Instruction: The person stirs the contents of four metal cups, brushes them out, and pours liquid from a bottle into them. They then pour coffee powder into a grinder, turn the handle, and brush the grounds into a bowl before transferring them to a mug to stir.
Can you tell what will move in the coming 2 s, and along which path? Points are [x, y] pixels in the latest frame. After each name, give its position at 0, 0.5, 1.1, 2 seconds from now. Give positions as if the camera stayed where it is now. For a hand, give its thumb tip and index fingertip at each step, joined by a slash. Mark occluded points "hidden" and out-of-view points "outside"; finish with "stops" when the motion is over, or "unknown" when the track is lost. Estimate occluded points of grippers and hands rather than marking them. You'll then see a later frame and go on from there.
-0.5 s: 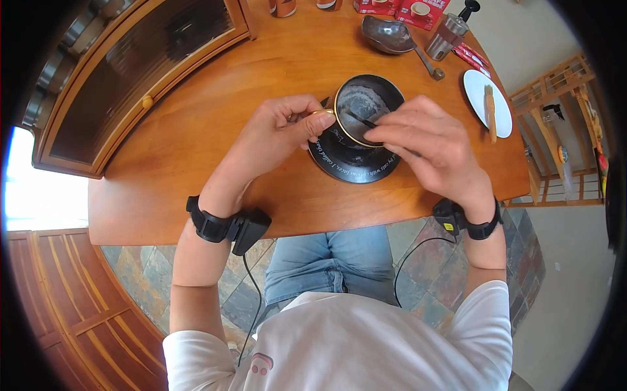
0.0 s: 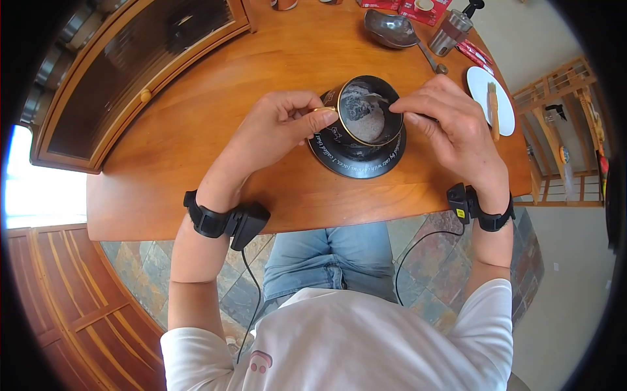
small dark-handled spoon: [382, 101] [373, 120] [380, 107] [400, 111]
left hand: [336, 115]/[327, 128] [336, 117]/[326, 136] [332, 121]/[325, 134] [319, 98]/[320, 121]
right hand: [411, 117]/[404, 107] [389, 111]/[380, 107] [403, 116]/[397, 108] [398, 119]/[388, 116]

